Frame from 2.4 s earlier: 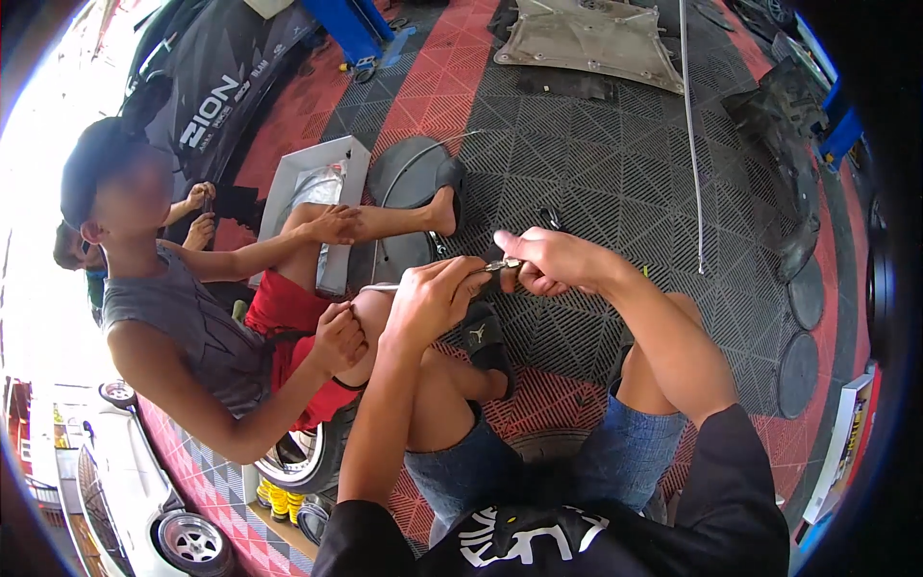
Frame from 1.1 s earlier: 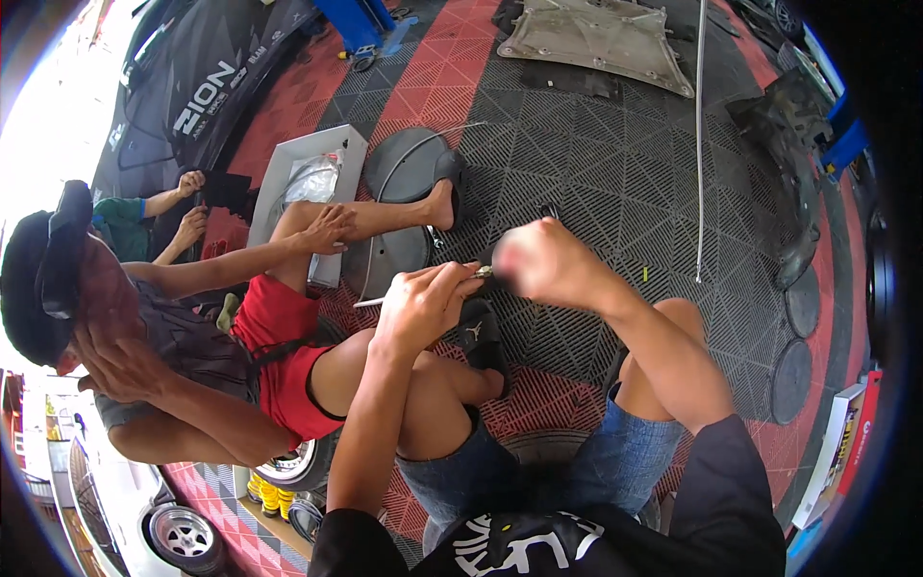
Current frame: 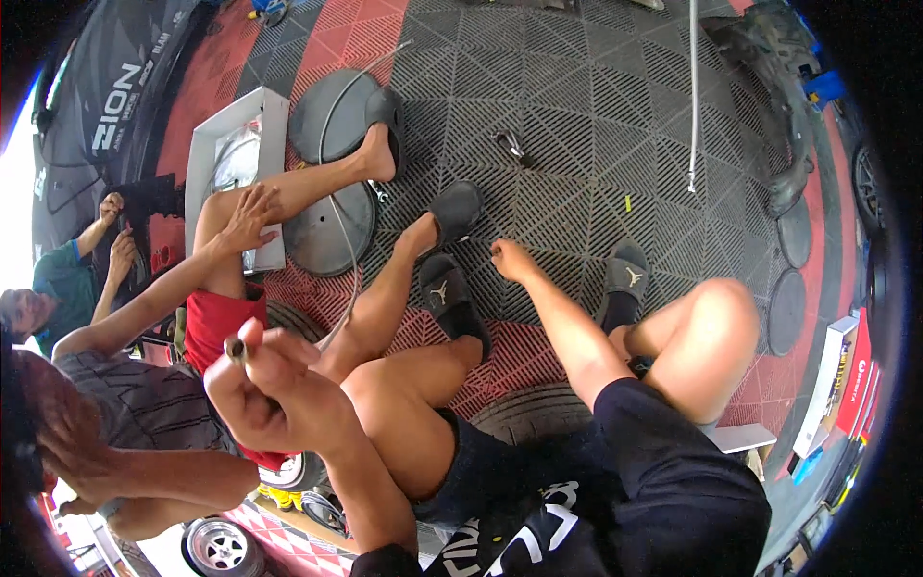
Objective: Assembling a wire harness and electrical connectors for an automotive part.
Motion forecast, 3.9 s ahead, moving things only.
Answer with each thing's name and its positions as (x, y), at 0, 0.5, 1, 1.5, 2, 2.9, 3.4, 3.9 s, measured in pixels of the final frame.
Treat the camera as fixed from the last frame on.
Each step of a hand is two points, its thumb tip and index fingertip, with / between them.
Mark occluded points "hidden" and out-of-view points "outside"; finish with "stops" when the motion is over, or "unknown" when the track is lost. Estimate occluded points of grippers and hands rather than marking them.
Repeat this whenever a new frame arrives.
short braided steel hose: (346, 231) (399, 129) (354, 213) (305, 215) (310, 183) (364, 171) (375, 147) (344, 158)
small metal hose fitting: hidden hidden (445, 233) (381, 254) (387, 260) (382, 269) (382, 257) (368, 270)
left hand: (247, 351)/(244, 333) (239, 336)/(245, 315) (193, 307)/(207, 302) (204, 300)/(206, 278) (226, 269)/(228, 253) (267, 243)/(262, 219) (235, 254)/(234, 234) (206, 273)/(208, 261)
right hand: (484, 259)/(486, 249) (448, 255)/(464, 243) (433, 236)/(443, 225) (356, 250)/(352, 249) (375, 248)/(363, 248) (370, 265)/(360, 261) (370, 265)/(360, 253) (354, 274)/(346, 264)

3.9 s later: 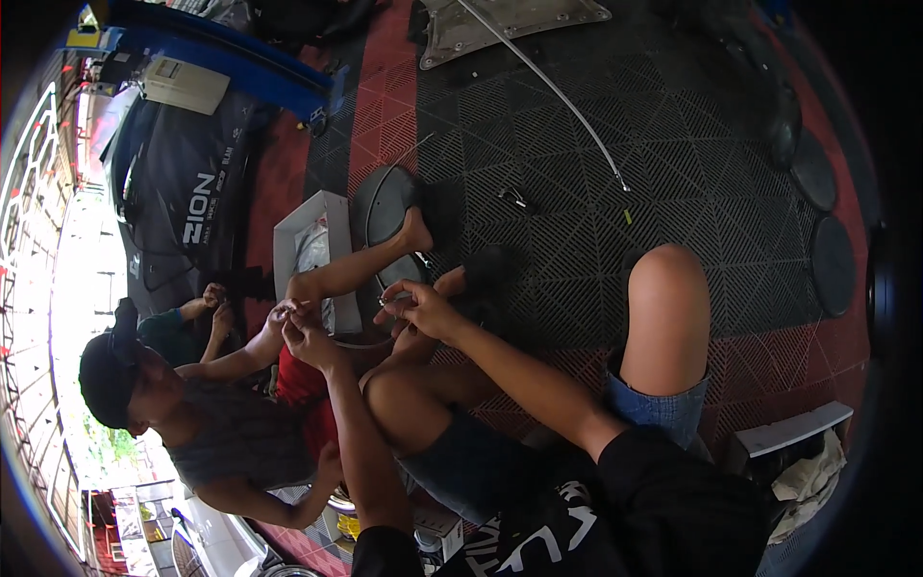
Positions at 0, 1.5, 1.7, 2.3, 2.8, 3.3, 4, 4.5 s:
short braided steel hose: (366, 231) (313, 296) stops
small metal hose fitting: (397, 301) (311, 285) (290, 321) (287, 330) (289, 328) (277, 335) stops
left hand: (294, 312)/(296, 305) (540, 236)/(532, 231) (585, 241)/(572, 239) (596, 262)/(597, 250) (589, 269)/(593, 252) (591, 272)/(595, 254) (624, 273)/(626, 250) (639, 280)/(642, 265)
right hand: (387, 304)/(384, 299) (305, 300)/(305, 287) (300, 320)/(298, 309) (289, 327)/(286, 317) (293, 326)/(287, 317) (293, 352)/(286, 341) outside (673, 455)/(621, 493)

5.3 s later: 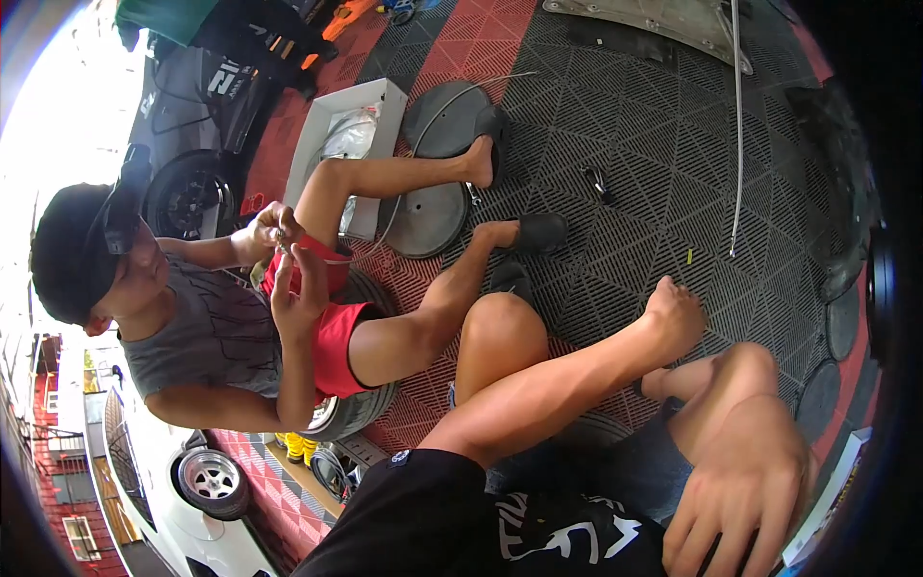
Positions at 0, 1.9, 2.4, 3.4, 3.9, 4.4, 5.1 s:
long braided steel hose: (738, 130) (738, 130) (738, 130) (679, 3) hidden outside hidden
left hand: (677, 343)/(694, 320) (676, 339)/(691, 317) (658, 339)/(675, 313) (681, 295)/(700, 241) (693, 297)/(690, 272) (744, 275)/(736, 250) (699, 175)/(677, 159)

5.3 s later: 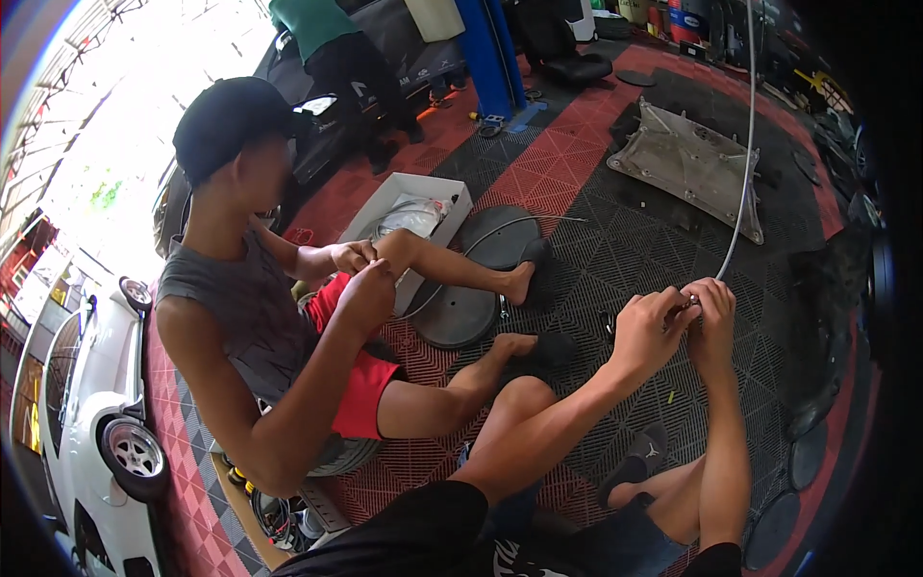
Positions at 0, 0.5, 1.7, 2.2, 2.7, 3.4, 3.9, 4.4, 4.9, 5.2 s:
long braided steel hose: (750, 151) (772, 159) (767, 201) (762, 235) (726, 222) (757, 234) (770, 271) (761, 262) (744, 245) (746, 245)
left hand: (691, 310)/(681, 303) (680, 301)/(673, 295) (680, 291)/(678, 290) (680, 297)/(683, 287) (679, 304)/(675, 302) (672, 321)/(668, 310) (662, 304)/(664, 306) (667, 300)/(667, 300) (678, 318)/(674, 309) (676, 323)/(674, 311)
right hand: (686, 306)/(688, 292) (685, 301)/(687, 292) (687, 297)/(687, 284) (691, 296)/(695, 279) (677, 308)/(682, 287) (677, 319)/(683, 307) (702, 303)/(710, 288) (704, 305)/(712, 300) (690, 318)/(686, 303) (691, 317)/(687, 307)

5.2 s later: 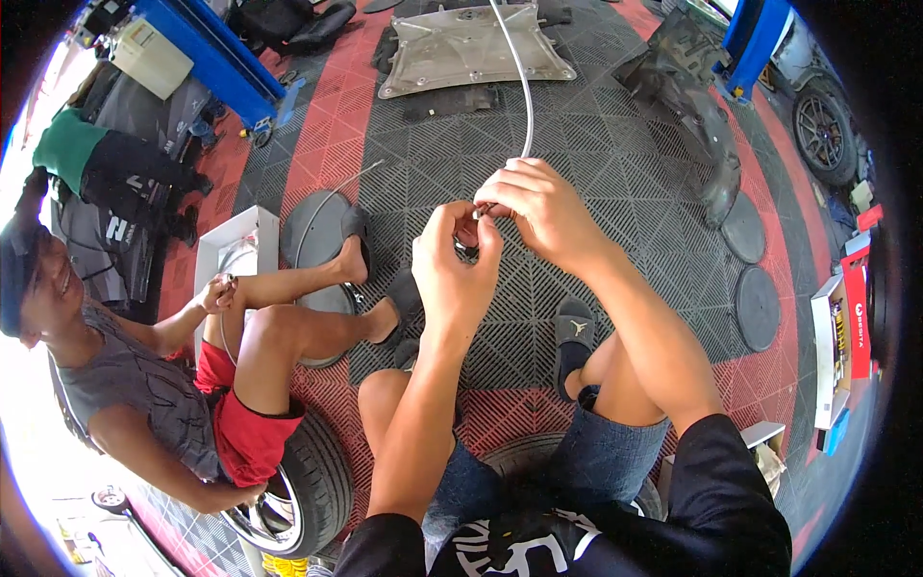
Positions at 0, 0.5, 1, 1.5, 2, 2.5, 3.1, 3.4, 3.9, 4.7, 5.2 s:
long braided steel hose: (525, 87) (543, 89) (518, 82) (506, 77) (478, 86) (471, 87) (453, 62) (431, 61) (435, 70) (522, 98) (400, 178)
left hand: (485, 221)/(474, 211) (475, 228)/(465, 221) (484, 229)/(475, 223) (490, 222)/(478, 216) (496, 226)/(479, 223) (502, 222)/(480, 200) (496, 217)/(479, 210) (502, 220)/(486, 214) (482, 217)/(469, 211) (466, 208)/(462, 197) (412, 291)/(398, 256)
right hand: (499, 204)/(486, 196) (491, 211)/(478, 203) (495, 207)/(490, 191) (494, 204)/(489, 188) (495, 204)/(489, 185) (496, 201)/(487, 187) (485, 215)/(478, 187) (497, 208)/(482, 189) (482, 215)/(472, 193) (483, 200)/(480, 184) (520, 240)/(521, 237)

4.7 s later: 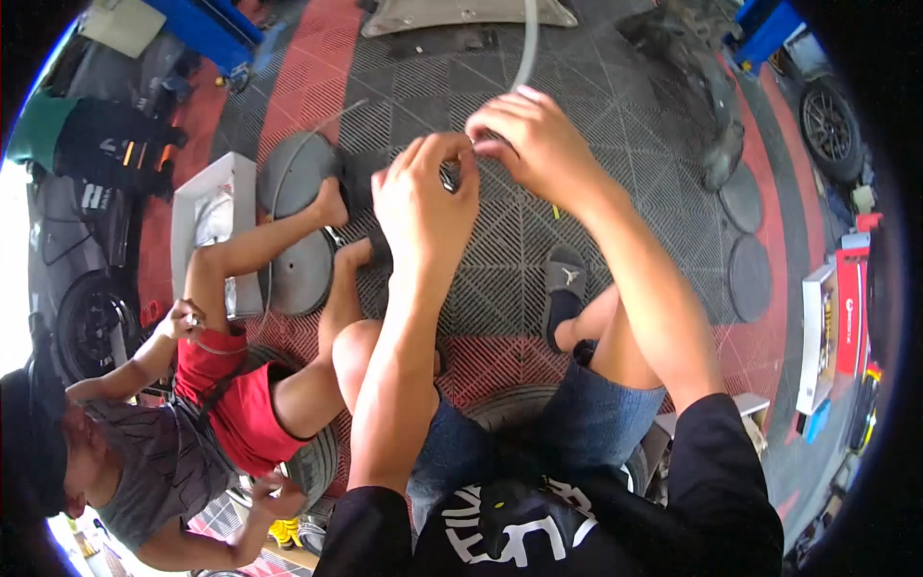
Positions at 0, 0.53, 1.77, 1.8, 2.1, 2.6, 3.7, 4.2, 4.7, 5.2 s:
long braided steel hose: (531, 43) (391, 121) (569, 66) stops
black and silver cutter tool: (448, 179) (448, 179) (451, 202) (461, 194) (428, 202) (477, 137) (406, 142) (420, 147) (418, 144) (427, 143)
left hand: (469, 156)/(464, 143) (403, 243)/(387, 204) (485, 261)/(479, 235) (489, 264)/(485, 240) (483, 222)/(473, 190) (495, 149)/(451, 90) (391, 144)/(357, 119) (419, 150)/(362, 119) (423, 150)/(366, 118) (431, 146)/(376, 115)
right hand: (487, 148)/(484, 130) (520, 191)/(521, 188) (458, 212)/(462, 210) (462, 209)/(459, 213) (472, 224)/(459, 227) (534, 152)/(493, 157) (484, 176)/(450, 215) (504, 171)/(447, 230) (502, 158)/(467, 222) (510, 159)/(459, 213)

